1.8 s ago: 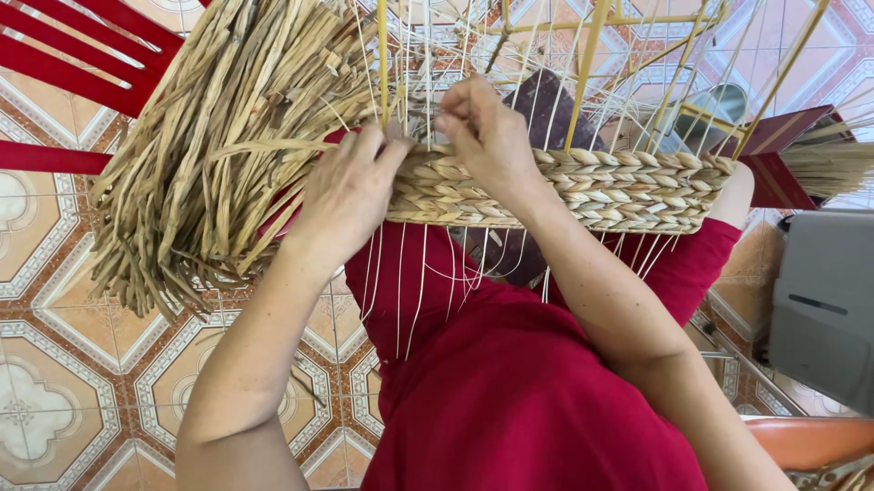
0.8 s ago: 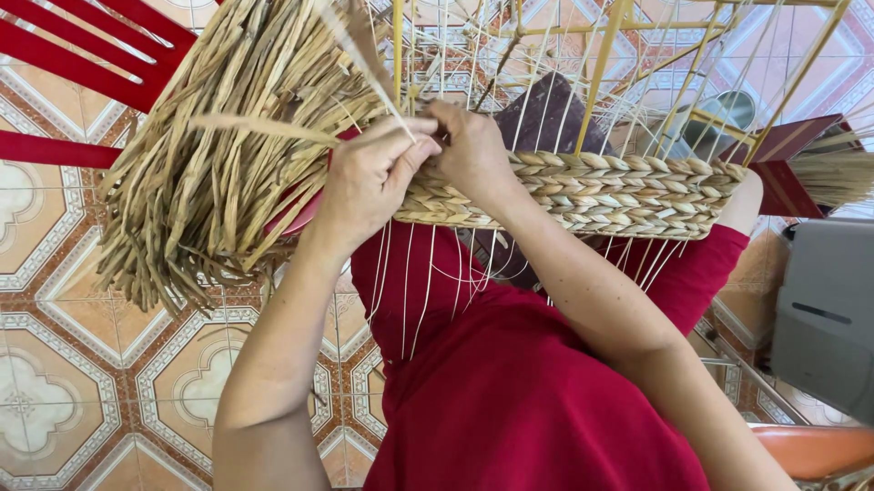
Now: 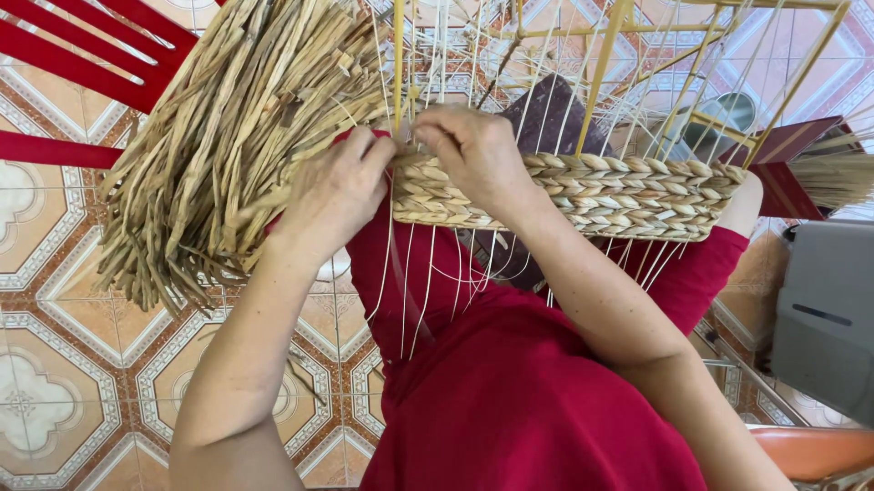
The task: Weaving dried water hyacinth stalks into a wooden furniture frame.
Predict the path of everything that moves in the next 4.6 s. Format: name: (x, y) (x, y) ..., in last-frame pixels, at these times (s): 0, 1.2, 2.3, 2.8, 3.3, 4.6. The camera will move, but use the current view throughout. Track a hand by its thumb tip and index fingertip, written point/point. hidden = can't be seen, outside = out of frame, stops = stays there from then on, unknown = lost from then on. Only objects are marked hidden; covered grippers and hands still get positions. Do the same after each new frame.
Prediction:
left hand: (376, 177)/(386, 150) (387, 137)/(394, 125) (318, 103)/(334, 107) (372, 193)/(378, 201) (383, 148)/(387, 150) (388, 149)/(399, 143)
right hand: (430, 124)/(429, 119) (401, 146)/(406, 128) (403, 132)/(392, 116) (367, 145)/(378, 124) (376, 117)/(381, 84) (426, 129)/(432, 72)

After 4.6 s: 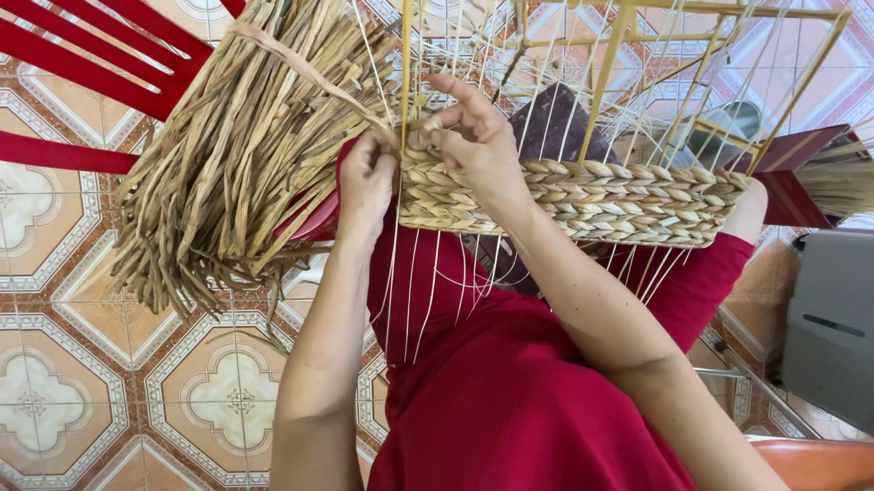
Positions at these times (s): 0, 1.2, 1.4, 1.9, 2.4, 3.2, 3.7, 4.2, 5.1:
left hand: (395, 153)/(405, 147) outside outside (784, 391)/(790, 388) (481, 266)/(477, 267) (417, 133)/(418, 131) (422, 141)/(427, 135) (417, 110)/(426, 115) (427, 125)/(434, 122)
right hand: (431, 134)/(436, 78) (175, 368)/(158, 303) (224, 342)/(226, 296) (237, 370)/(270, 352) (470, 176)/(482, 174) (450, 140)/(442, 126) (455, 146)/(475, 117) (487, 171)/(496, 140) (452, 119)/(449, 109)

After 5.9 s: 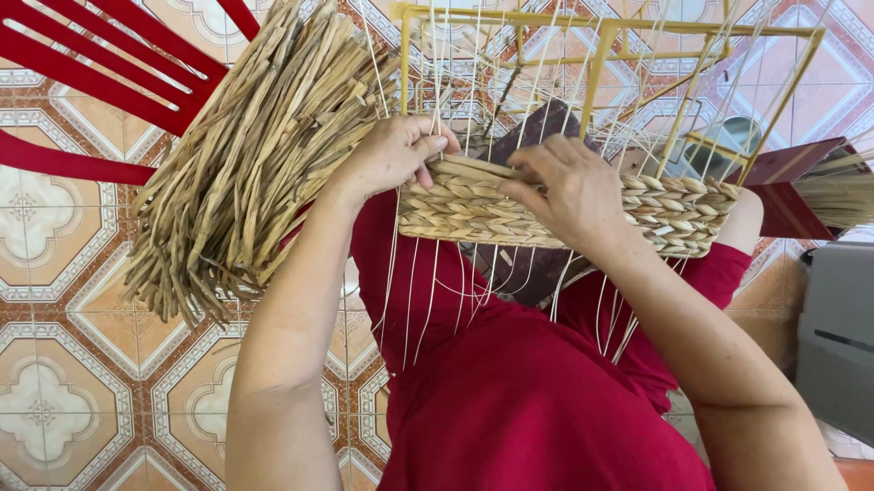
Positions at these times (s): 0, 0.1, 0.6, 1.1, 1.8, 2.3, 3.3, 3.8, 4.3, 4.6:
dried water hyacinth stalk: hidden hidden hidden hidden hidden hidden hidden hidden (268, 78) (476, 159)
left hand: (444, 141)/(452, 151) (439, 125)/(446, 119) (461, 156)/(467, 150) (457, 144)/(457, 150) (453, 133)/(454, 129) (483, 159)/(481, 159) (463, 123)/(471, 96) (279, 153)/(263, 145) (269, 169)/(276, 173) (391, 252)/(395, 255)
right hand: (503, 187)/(522, 165) (508, 193)/(520, 179) (529, 126)/(521, 112) (466, 160)/(465, 149) (533, 187)/(517, 156) (528, 144)/(516, 118) (544, 185)/(558, 176) (603, 188)/(598, 178) (579, 189)/(571, 178) (559, 180)/(544, 136)

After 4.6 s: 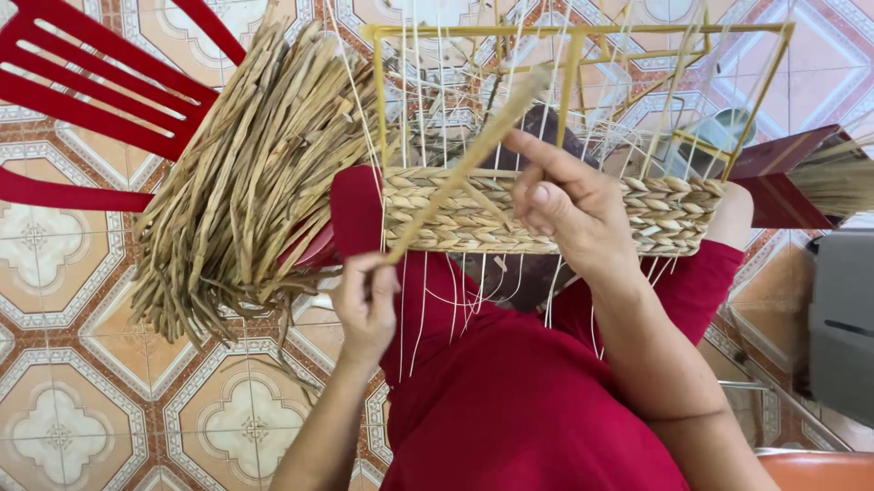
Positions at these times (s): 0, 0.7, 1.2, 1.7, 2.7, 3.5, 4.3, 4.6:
yellow frame with woven hyacinth panel: (554, 184) (582, 182) (578, 185) (574, 184) (574, 182) (574, 181) (566, 186) (567, 185)
dried water hyacinth stalk: (464, 166) (590, 193) (707, 217) (680, 221) (681, 252) (629, 276) (620, 269) (620, 269)
left hand: (384, 263)/(388, 265) (457, 216)/(460, 206) (481, 168)/(473, 161) (476, 187)/(467, 183) (488, 164)/(489, 164) (510, 166)/(514, 169) (270, 176)/(256, 168) (270, 168)/(258, 168)

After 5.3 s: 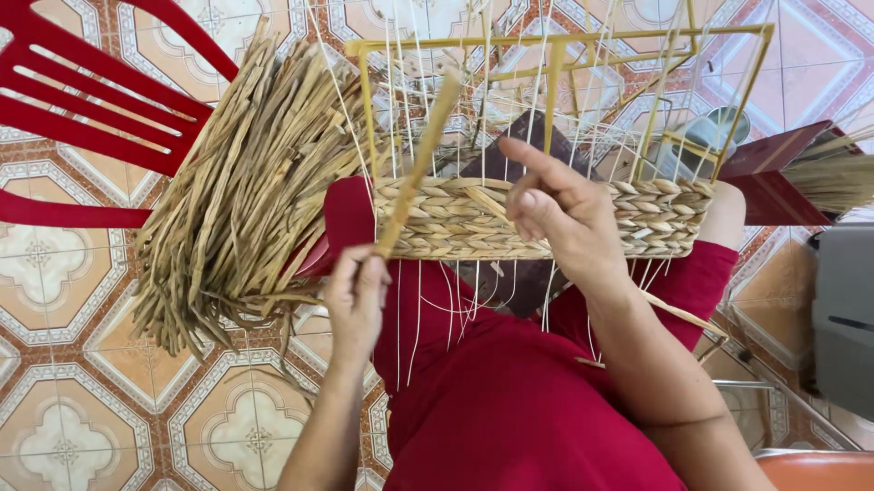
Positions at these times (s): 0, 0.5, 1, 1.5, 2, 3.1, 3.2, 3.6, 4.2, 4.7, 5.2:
dried water hyacinth stalk: (649, 299) (649, 299) (648, 280) (614, 262) (633, 269) hidden hidden (621, 291) (722, 300) (694, 288) (689, 222)
dried water hyacinth stalk: (418, 161) (642, 254) (689, 239) (745, 221) (746, 228) (707, 206) (683, 202) (675, 199) (731, 197) (721, 197) (724, 159)
left hand: (378, 258)/(386, 260) (495, 288)/(496, 268) (482, 174)/(477, 160) (473, 190)/(465, 184) (479, 176)/(471, 172) (491, 173)/(485, 171) (490, 173)/(489, 169) (500, 172)/(499, 168) (501, 158)/(501, 166) (503, 170)/(499, 150) (513, 186)/(519, 182)
right hand: (519, 194)/(507, 152) (792, 151)/(775, 169) unknown

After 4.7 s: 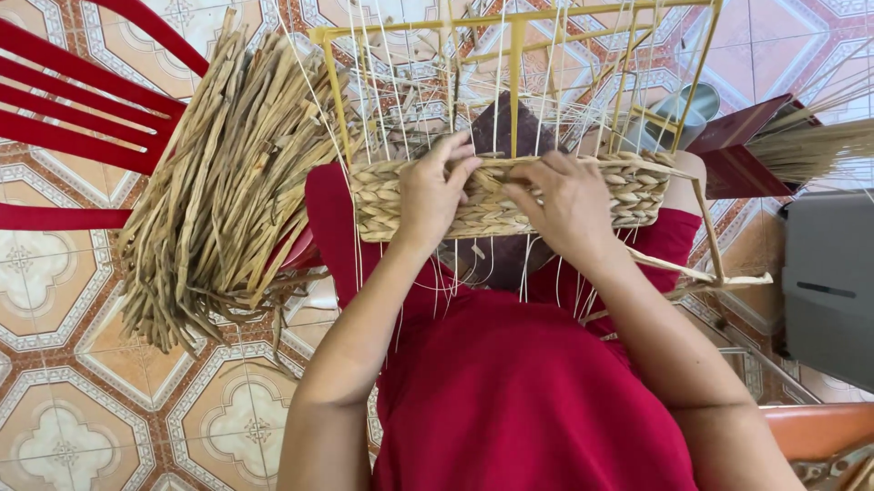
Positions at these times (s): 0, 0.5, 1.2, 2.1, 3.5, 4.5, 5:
dried water hyacinth stalk: (649, 261) (643, 195) (634, 69) (638, 197) hidden hidden hidden
dried water hyacinth stalk: (683, 175) (685, 137) (690, 100) (554, 205) hidden hidden hidden
left hand: (475, 157)/(471, 138) (487, 173)/(493, 168) (485, 158)/(482, 151) (477, 139)/(480, 131) (503, 142)/(498, 143) (340, 151)/(344, 138) (337, 173)/(339, 164)
right hand: (508, 191)/(519, 177) (505, 164)/(502, 157) (531, 114)/(528, 112) (550, 169)/(569, 165) (525, 132)/(525, 107) (629, 160)/(625, 154) (654, 171)/(655, 172)

